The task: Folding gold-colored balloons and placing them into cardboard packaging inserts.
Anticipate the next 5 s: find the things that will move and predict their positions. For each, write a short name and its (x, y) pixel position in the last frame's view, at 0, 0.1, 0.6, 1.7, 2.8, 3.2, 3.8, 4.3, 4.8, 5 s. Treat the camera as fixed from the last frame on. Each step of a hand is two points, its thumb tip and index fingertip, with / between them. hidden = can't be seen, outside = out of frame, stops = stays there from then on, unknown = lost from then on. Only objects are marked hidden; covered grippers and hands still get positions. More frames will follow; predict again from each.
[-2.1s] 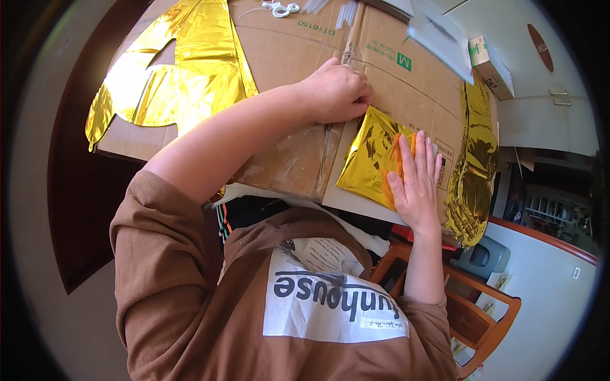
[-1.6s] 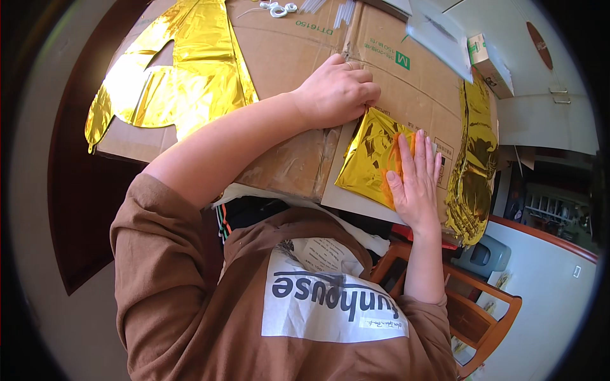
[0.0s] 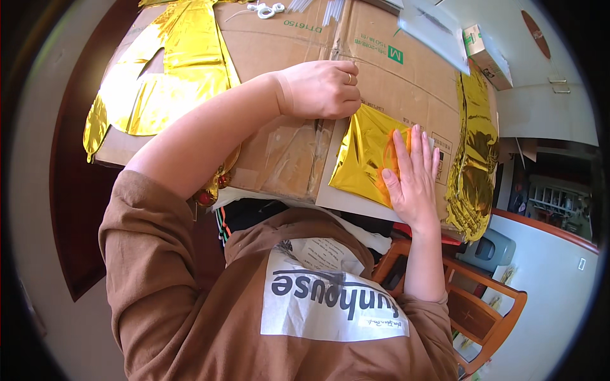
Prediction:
folded gold foil balloon: (372, 157) (373, 158) (378, 131) (372, 159) (371, 158) (369, 158) (368, 157) (370, 156) (370, 156) (371, 161)
left hand: (337, 108)/(351, 101) (335, 109)/(351, 103) (390, 185)/(394, 132) (341, 103)/(353, 91) (339, 105)/(347, 100) (338, 104)/(340, 98) (330, 98)/(334, 87) (373, 177)/(362, 117) (372, 182)/(357, 110) (364, 184)/(350, 120)

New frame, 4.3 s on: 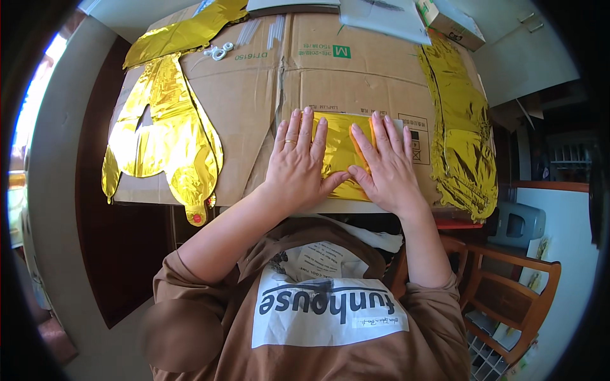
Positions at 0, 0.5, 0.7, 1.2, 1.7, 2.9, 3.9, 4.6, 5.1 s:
folded gold foil balloon: (339, 155) (336, 154) (337, 159) (343, 162) (346, 156) (352, 159) (353, 159) (353, 151) (350, 144)
left hand: (346, 175)/(321, 121) (344, 179)/(310, 116) (337, 183)/(307, 126) (329, 168)/(306, 111) (349, 179)/(327, 118) (349, 177)/(332, 119) (341, 182)/(330, 124) (338, 192)/(362, 155) (350, 200)/(379, 170)
right hand: (351, 167)/(356, 126) (352, 166)/(358, 125) (363, 165)/(364, 123) (421, 150)/(411, 115) (367, 164)/(379, 128) (389, 194)/(391, 191) (378, 213)/(382, 195) (376, 216)/(377, 191) (381, 221)/(377, 197)

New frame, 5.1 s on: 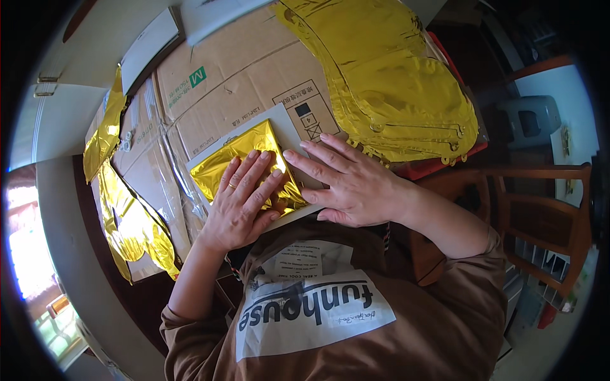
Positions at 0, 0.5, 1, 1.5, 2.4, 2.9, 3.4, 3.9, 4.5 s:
folded gold foil balloon: (244, 162) (243, 160) (243, 164) (244, 169) (254, 181) (254, 181) (256, 173) (250, 179) (244, 184)
left hand: (277, 212)/(284, 171) (279, 213)/(292, 177) (283, 211)/(292, 174) (284, 210)/(292, 168) (285, 166)/(273, 118) (278, 161)/(254, 111) (260, 182)/(221, 144) (258, 189)/(213, 152) (256, 197)/(202, 158)
right hand: (320, 217)/(306, 194) (320, 218)/(309, 199) (335, 209)/(310, 194) (326, 225)/(307, 196) (320, 224)/(309, 197) (250, 174)/(267, 119) (267, 172)/(278, 114) (271, 162)/(289, 105) unknown

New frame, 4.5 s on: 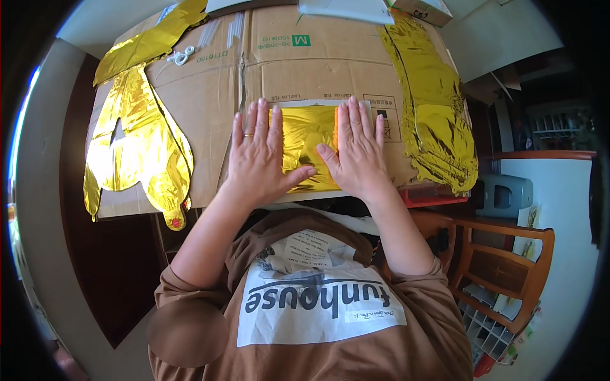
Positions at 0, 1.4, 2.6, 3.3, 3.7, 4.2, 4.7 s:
folded gold foil balloon: (306, 149) (318, 145) (312, 149) (323, 149) stops
left hand: (310, 166)/(275, 108) (321, 159)/(294, 102) (298, 187)/(288, 117) (314, 166)/(304, 111) unknown

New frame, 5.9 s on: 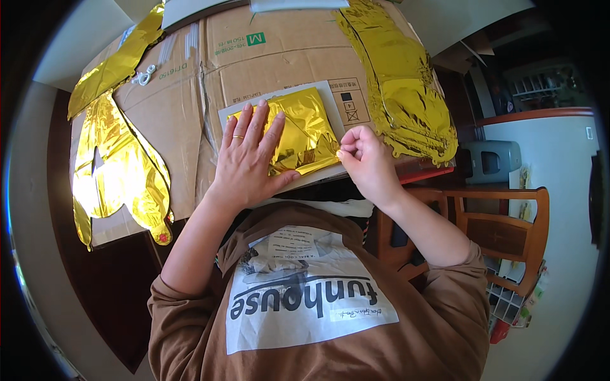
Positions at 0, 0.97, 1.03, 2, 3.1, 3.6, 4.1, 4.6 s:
left hand: (296, 170)/(278, 112) (305, 165)/(294, 111) (316, 162)/(308, 110) (316, 161)/(301, 98) (291, 156)/(253, 106) (296, 161)/(253, 111) (295, 159)/(256, 111) (286, 150)/(252, 104)
right hand: (340, 150)/(344, 141) (340, 165)/(337, 152) (340, 165)/(336, 151) (330, 148)/(330, 122) (288, 141)/(307, 96) (292, 141)/(309, 95) (296, 136)/(315, 92) (271, 49)/(270, 39)

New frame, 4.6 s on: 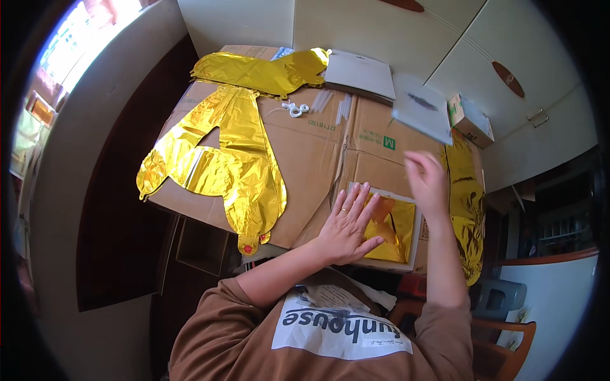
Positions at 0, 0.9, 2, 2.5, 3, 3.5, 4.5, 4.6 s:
folded gold foil balloon: (384, 227) (383, 227) (391, 220) (391, 212) (389, 222) (377, 231) (385, 233) (388, 231)
small white ribbon coil: (304, 109) (411, 202) (418, 253) hidden hidden hidden hidden hidden
left hand: (380, 239)/(375, 194) (357, 249)/(366, 240) (366, 233)/(376, 229) (369, 224)/(382, 218) (372, 248)/(379, 226) (366, 258)/(374, 204) (363, 240)/(372, 201) (365, 231)/(376, 196)
right hand: (407, 164)/(407, 155) (409, 202)/(409, 202) (413, 257)/(419, 255) (390, 241)/(391, 232) (411, 224)/(419, 212) (380, 237)/(400, 207) (415, 115)/(425, 118) (421, 116)/(425, 119)

